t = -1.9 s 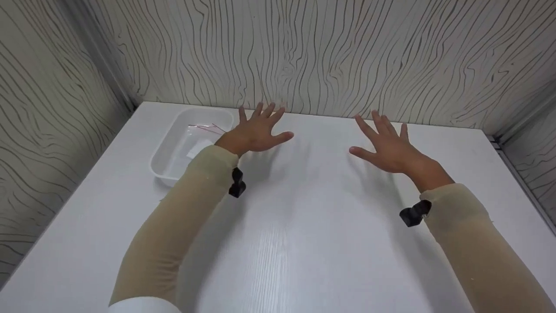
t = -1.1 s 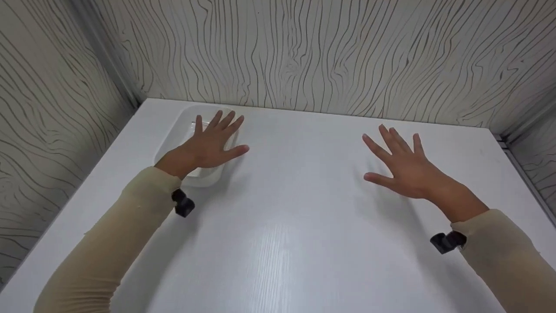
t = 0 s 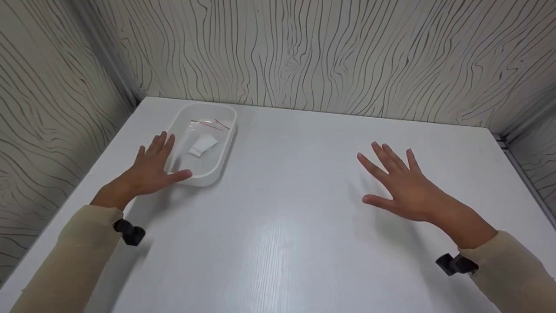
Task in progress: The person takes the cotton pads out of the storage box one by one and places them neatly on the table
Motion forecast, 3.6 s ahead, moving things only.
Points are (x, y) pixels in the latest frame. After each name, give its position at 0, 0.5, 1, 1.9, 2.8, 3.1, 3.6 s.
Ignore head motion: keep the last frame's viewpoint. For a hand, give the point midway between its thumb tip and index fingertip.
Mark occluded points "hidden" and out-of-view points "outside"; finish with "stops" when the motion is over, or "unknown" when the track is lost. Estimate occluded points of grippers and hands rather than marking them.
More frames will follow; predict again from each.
white plastic storage box: (202, 144) (202, 144) (202, 144) hidden (212, 158) (222, 162) (232, 168)

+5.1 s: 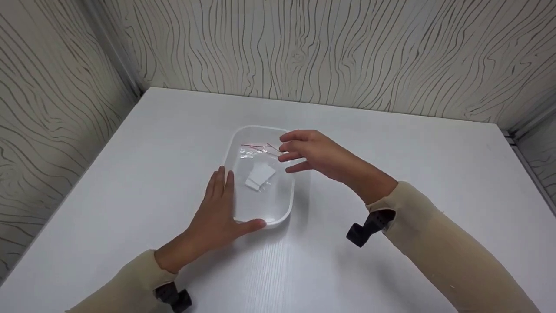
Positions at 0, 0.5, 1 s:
right hand: (288, 151) (276, 153) (271, 154)

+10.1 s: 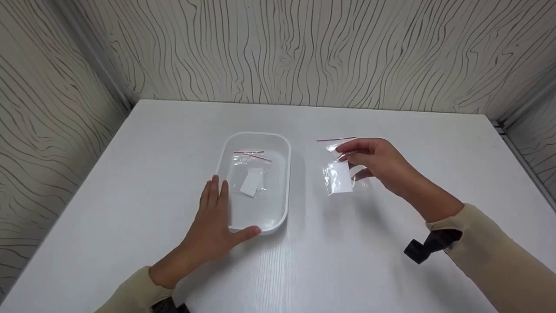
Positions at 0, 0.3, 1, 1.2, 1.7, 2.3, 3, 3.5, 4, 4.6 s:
cotton pad in clear zip bag: (340, 170) (348, 170) (360, 177) (364, 179) (379, 181) (393, 184) (410, 188) (420, 192) (430, 196) (441, 200)
right hand: (349, 164) (356, 166) (368, 171) (370, 174) (385, 176) (397, 178) (414, 183) (424, 187) (434, 190) (444, 194)

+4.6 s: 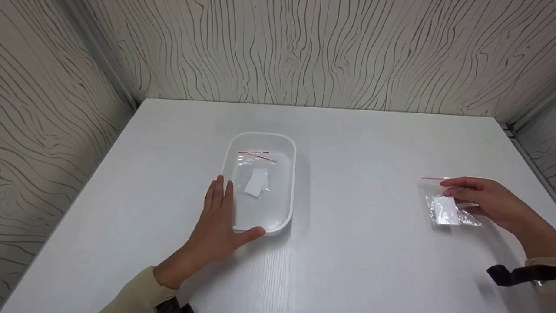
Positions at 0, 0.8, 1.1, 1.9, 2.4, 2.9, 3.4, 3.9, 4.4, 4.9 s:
right hand: (451, 198) (453, 198) (458, 195) (461, 194) (463, 193) (461, 192) (466, 192) (466, 189) (465, 186) (460, 184)

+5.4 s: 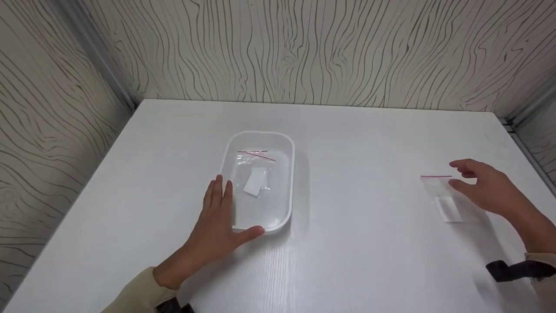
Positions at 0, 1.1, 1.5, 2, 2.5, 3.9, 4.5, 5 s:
right hand: (456, 181) (437, 180) (434, 182) (429, 181) (421, 180) (402, 176) (398, 175) (391, 173)

